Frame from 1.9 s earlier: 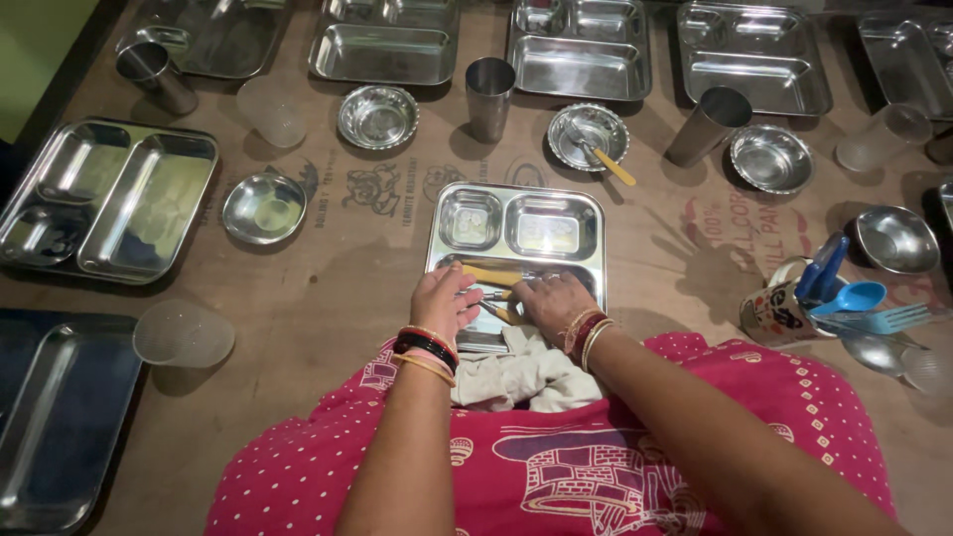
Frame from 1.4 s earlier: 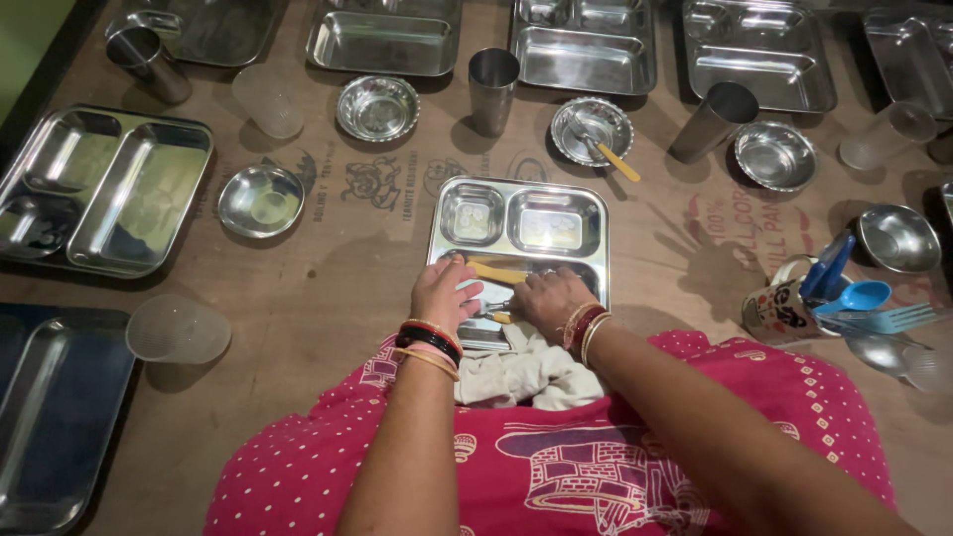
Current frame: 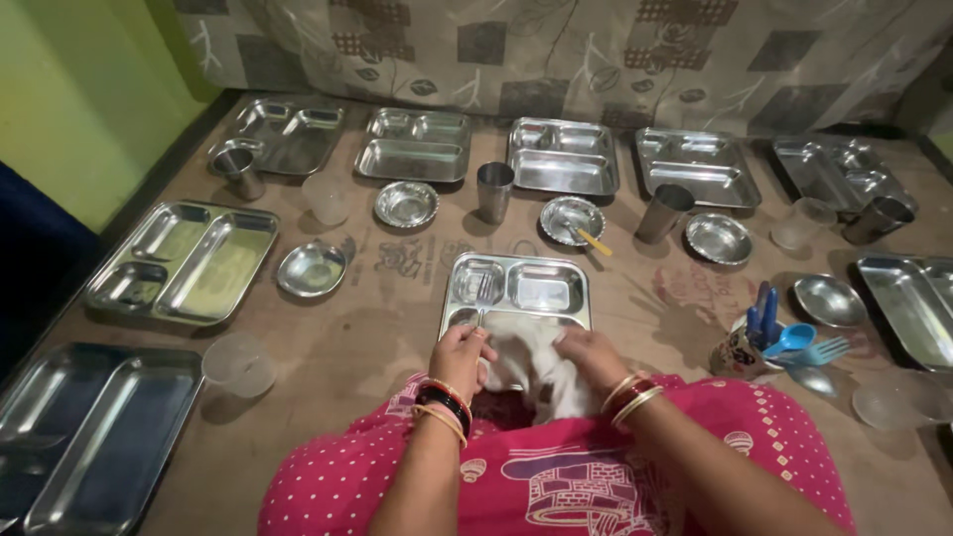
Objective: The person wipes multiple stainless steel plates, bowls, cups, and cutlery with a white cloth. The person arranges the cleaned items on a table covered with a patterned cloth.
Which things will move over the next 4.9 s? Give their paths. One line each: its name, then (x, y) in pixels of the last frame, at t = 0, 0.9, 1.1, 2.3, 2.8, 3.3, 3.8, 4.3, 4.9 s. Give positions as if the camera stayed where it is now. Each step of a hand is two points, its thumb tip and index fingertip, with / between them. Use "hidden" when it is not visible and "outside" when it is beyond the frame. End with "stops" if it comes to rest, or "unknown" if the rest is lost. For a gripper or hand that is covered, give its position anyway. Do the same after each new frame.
white cloth: (539, 366) (572, 311) (487, 336) (474, 375) (470, 393) (494, 355) (544, 364) (549, 374) (543, 375)
yellow-handled fork: hidden (492, 335) (472, 330) (448, 302) (411, 298) (447, 319) (482, 338) (418, 283) (394, 231)
left hand: (482, 331)/(485, 335) (497, 338)/(501, 345) (496, 347)/(504, 355) (451, 323)/(452, 317) (421, 308)/(423, 308) (464, 313)/(464, 311) (493, 347)/(492, 338) (421, 306)/(413, 289) (391, 242)/(387, 239)
right hand: (555, 342)/(543, 336) (539, 275)/(557, 273) (493, 318)/(491, 293) (469, 314)/(454, 313) (430, 348)/(441, 337) (488, 297)/(506, 279) (580, 275)/(601, 271) (574, 300)/(583, 299) (550, 304)/(553, 299)

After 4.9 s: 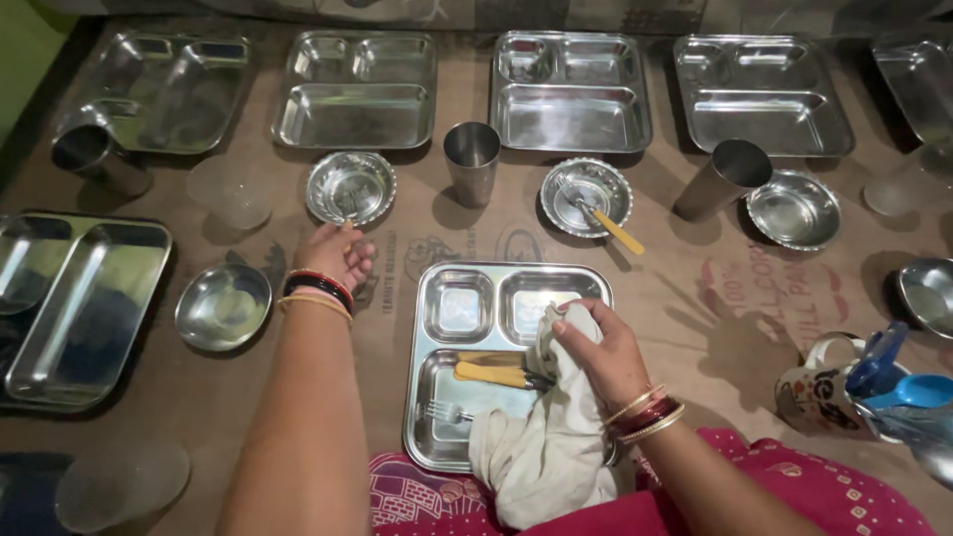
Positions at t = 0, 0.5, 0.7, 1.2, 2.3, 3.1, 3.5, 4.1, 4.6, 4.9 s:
white cloth: (548, 432) (569, 407) (589, 403) (591, 408) (552, 422) (550, 398) (539, 437) (548, 431) (535, 411) (514, 416)
yellow-handled fork: (503, 375) (503, 375) (503, 375) (532, 376) (532, 414) (484, 420) (463, 432) (463, 415) (466, 352) (456, 421)
left hand: (350, 226)/(348, 219) (402, 290)/(404, 287) (497, 353)/(494, 338) (502, 366)/(502, 357) (528, 385)/(537, 399) (503, 375)/(498, 380) (501, 388)/(482, 383) (500, 377)/(484, 370) (472, 353)/(466, 344) (435, 334)/(444, 335)
right hand: (559, 326)/(562, 313) (633, 303)/(608, 293) (676, 300)/(646, 296) (667, 320)/(641, 315) (552, 299)/(562, 286) (553, 254)/(563, 243) (513, 331)/(516, 300) (515, 327)/(518, 297) (485, 321)/(475, 323) (447, 342)/(476, 318)

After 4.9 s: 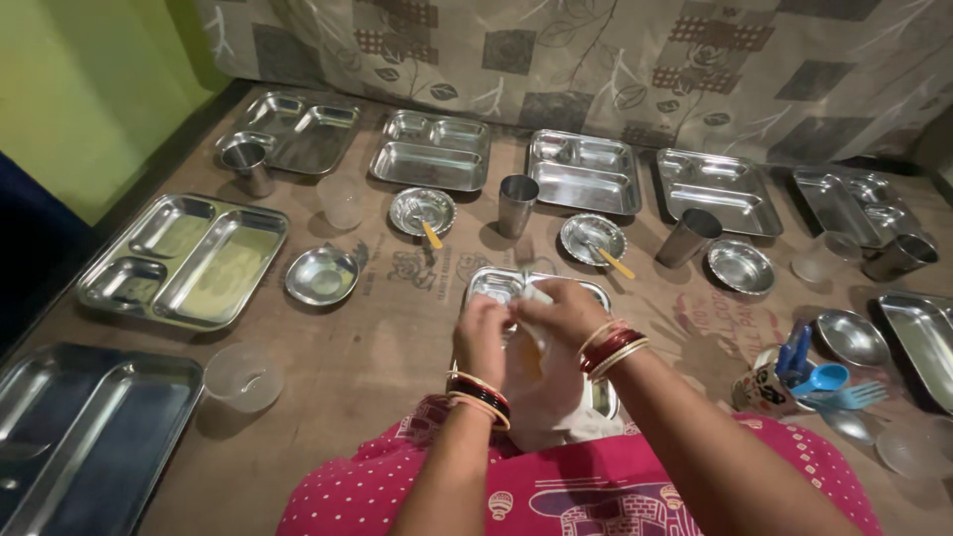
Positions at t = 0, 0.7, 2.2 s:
white cloth: (548, 384) (520, 410) (561, 398)
yellow-handled fork: (527, 345) (442, 313) (739, 298)
left hand: (500, 306)/(505, 310) (418, 288)/(431, 293) (542, 302)/(549, 311)
right hand: (513, 308)/(527, 304) (468, 367)/(482, 339) (724, 314)/(731, 309)

